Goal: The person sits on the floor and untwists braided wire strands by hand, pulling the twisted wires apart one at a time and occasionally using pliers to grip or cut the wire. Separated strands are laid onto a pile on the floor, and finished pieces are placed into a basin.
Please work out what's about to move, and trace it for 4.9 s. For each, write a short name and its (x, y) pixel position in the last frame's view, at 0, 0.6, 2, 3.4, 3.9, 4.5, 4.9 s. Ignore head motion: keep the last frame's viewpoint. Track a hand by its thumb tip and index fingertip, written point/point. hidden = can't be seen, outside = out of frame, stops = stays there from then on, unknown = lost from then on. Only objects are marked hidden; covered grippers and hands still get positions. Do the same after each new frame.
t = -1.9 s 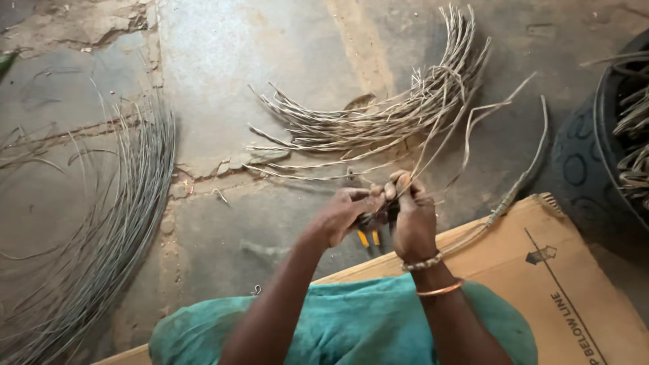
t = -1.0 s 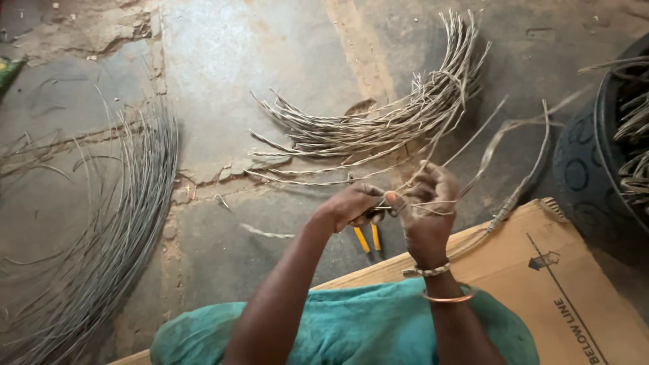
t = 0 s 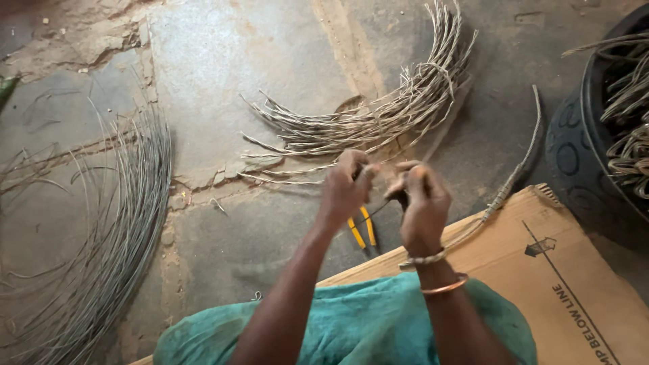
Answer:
twisted wire length: (385, 180) (367, 172) (407, 213) (440, 218) (399, 313) (402, 259) (396, 272)
single gray wire strand: hidden hidden (381, 210) (311, 186) (172, 215) (58, 321) hidden
left hand: (375, 169)/(367, 165) (380, 128)/(378, 135) (384, 211)/(386, 211) (313, 181)/(321, 172) (178, 196)/(189, 178) (89, 308)/(76, 310) (263, 333)/(266, 315)
right hand: (415, 169)/(400, 169) (379, 182)/(359, 175) (467, 168)/(419, 194) (515, 125)/(502, 148) (499, 206)/(460, 208) (461, 170)/(451, 167) (495, 155)/(447, 171)

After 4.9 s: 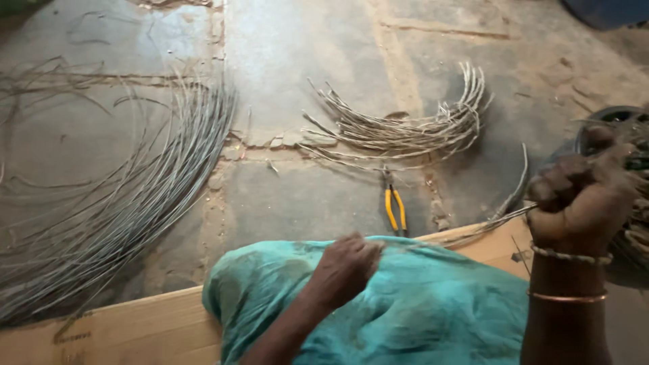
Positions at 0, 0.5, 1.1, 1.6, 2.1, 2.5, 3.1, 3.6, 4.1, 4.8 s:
twisted wire length: (522, 212) (531, 179) (499, 215) (420, 218) (387, 213) (419, 224) (442, 238) (373, 215) (378, 197) (406, 222)
left hand: (380, 258)/(381, 246) (326, 242)/(339, 237) (356, 234)/(356, 240) (325, 227)/(326, 224) (343, 219)/(338, 217) (377, 246)/(365, 221) (422, 253)/(417, 255) (424, 230)/(419, 231) (417, 212)/(431, 197) (380, 214)/(375, 212)
right hand: (625, 140)/(591, 147) (637, 133)/(594, 115) (645, 217)/(626, 179) (506, 226)/(497, 225) (449, 285)/(444, 216) (465, 226)/(471, 229) (459, 230)/(459, 226) (467, 275)/(460, 274) (446, 268)/(447, 275) (471, 254)/(467, 241)

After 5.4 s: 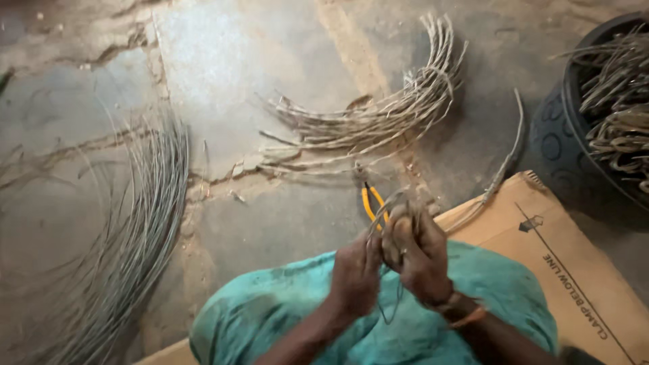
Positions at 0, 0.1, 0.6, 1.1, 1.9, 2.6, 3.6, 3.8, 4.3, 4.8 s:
yellow-handled pliers: (371, 199) (371, 199) (371, 199) (365, 188) (354, 201) (363, 190) (360, 194) (341, 203) (347, 194) (350, 205)
twisted wire length: (390, 208) (398, 192) (403, 220) (320, 210) (309, 203) (314, 225) (312, 207) (312, 211) (312, 216) (309, 220)
left hand: (366, 224)/(376, 218) (376, 230)/(379, 247) (401, 275)/(394, 272) (304, 226)/(297, 232) (298, 220)/(296, 219) (314, 228)/(313, 223) (306, 220)/(306, 223) (304, 220)/(303, 221) (308, 233)/(307, 232) (305, 226)/(301, 224)
right hand: (406, 210)/(394, 217) (421, 205)/(400, 192) (457, 162)/(411, 187) (358, 211)/(377, 185) (347, 222)/(362, 202) (359, 212)/(364, 206) (342, 208)/(357, 191) (348, 223)/(358, 205) (344, 219)/(363, 205) (349, 223)/(363, 206)

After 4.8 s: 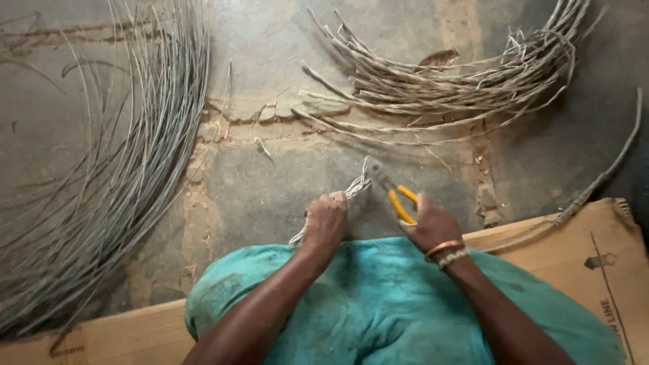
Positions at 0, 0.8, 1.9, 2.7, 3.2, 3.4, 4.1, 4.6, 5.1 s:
yellow-handled pliers: (396, 194) (410, 188) (409, 196) (409, 196) (409, 196) (409, 196) (409, 196) (409, 196) (416, 186)
twisted wire length: (341, 198) (341, 183) hidden hidden hidden hidden hidden hidden hidden
twisted wire length: hidden hidden hidden hidden hidden (427, 75) (373, 93) (244, 205) (246, 206)
left hand: (334, 204)/(330, 200) (333, 201)/(326, 202) (355, 234)/(353, 224) (365, 213)/(362, 205) (365, 209)/(361, 202) (366, 208)/(363, 202) (365, 208)/(362, 201) (256, 186)/(269, 179) (244, 195)/(259, 189)
right hand: (393, 218)/(415, 201) (404, 217)/(434, 192) outside (456, 142)/(453, 135) (417, 58)/(418, 60) (396, 68)/(401, 63) (360, 92)/(360, 87) (272, 223)/(276, 195) (408, 200)/(407, 192)

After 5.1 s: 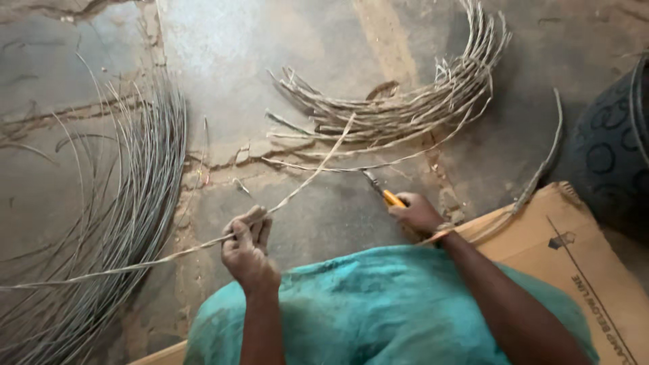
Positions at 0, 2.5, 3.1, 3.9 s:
yellow-handled pliers: (389, 197) (401, 183) (364, 214) (397, 193)
twisted wire length: (238, 233) hidden (270, 230) (291, 230)
left hand: (236, 223)/(248, 217) (135, 341)/(142, 335) (280, 227)/(279, 223) (329, 199)/(324, 205)
right hand: (382, 209)/(382, 203) (411, 200)/(410, 195) (372, 226)/(370, 215) (377, 190)/(370, 186)

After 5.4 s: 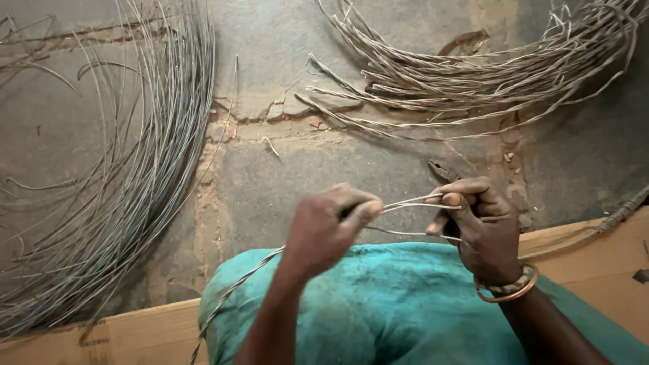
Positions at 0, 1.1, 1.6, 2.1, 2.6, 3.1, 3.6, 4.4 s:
twisted wire length: (304, 238) (380, 239) (392, 271) (365, 274) (410, 272) (413, 278) (448, 261) (451, 234)
left hand: (372, 204)/(373, 198) (415, 225)/(403, 239) (457, 229)/(448, 236) (467, 222)/(462, 239) (501, 228)/(487, 229) (500, 208)/(498, 225) (519, 211)/(507, 227) (498, 201)/(492, 213)
right hand: (450, 197)/(446, 195) (502, 228)/(495, 219) (514, 208)/(510, 205) (538, 209)/(554, 159) (546, 191)/(545, 185) (572, 232)/(575, 222) (572, 186)/(563, 178) (562, 192)/(562, 180)

